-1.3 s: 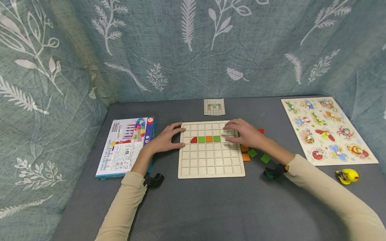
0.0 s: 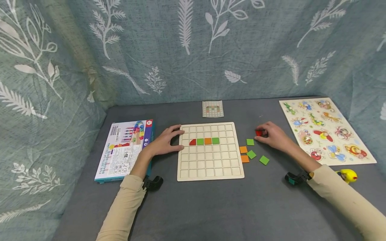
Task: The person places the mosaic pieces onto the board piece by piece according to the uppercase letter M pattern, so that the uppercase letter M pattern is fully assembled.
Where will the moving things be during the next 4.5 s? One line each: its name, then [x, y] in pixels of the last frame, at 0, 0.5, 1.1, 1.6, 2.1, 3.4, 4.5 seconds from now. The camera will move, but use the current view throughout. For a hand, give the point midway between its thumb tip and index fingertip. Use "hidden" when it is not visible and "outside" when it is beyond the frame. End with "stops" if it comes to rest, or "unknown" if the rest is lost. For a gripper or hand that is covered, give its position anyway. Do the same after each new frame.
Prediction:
red quarter-circle tile: [259, 133] [259, 133] [258, 133] [248, 131] [244, 130] hidden [250, 133]
right hand: [247, 133] [248, 134] [247, 134] [238, 130] [233, 131] [237, 130] [239, 134]

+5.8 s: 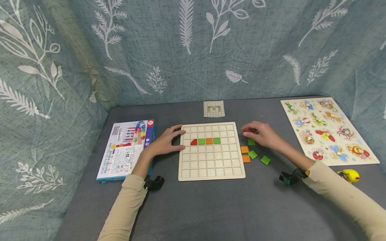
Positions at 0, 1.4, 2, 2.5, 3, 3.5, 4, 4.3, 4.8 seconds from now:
red quarter-circle tile: hidden [238, 134] [231, 135] [227, 137] [225, 139] stops
right hand: [233, 132] [228, 133] [222, 135] [217, 137] [215, 138] [214, 140] [213, 139] [213, 139] [215, 143]

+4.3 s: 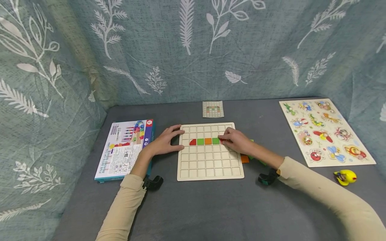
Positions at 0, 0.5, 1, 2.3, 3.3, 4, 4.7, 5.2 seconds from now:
right hand: [212, 140] [214, 143] [229, 145] [251, 162] [252, 164] [251, 163] [248, 163] [246, 165]

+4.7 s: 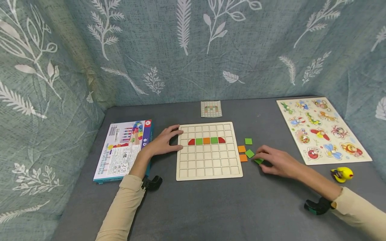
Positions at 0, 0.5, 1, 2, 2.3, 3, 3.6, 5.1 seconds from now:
green square tile: [259, 161] [257, 164] [256, 162] [250, 160] [247, 160] [238, 159] [233, 158] [221, 156]
right hand: [247, 162] [244, 164] [243, 164] [238, 162] [234, 161] [226, 160] [222, 160] [211, 157]

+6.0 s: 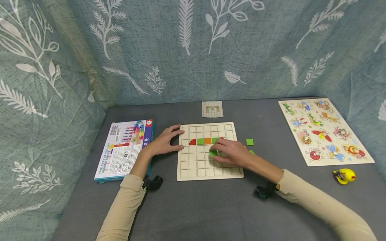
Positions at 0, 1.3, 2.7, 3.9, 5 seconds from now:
green square tile: [213, 153] [199, 149] [193, 149] stops
right hand: [204, 155] [189, 150] [183, 150] [219, 149] [233, 151]

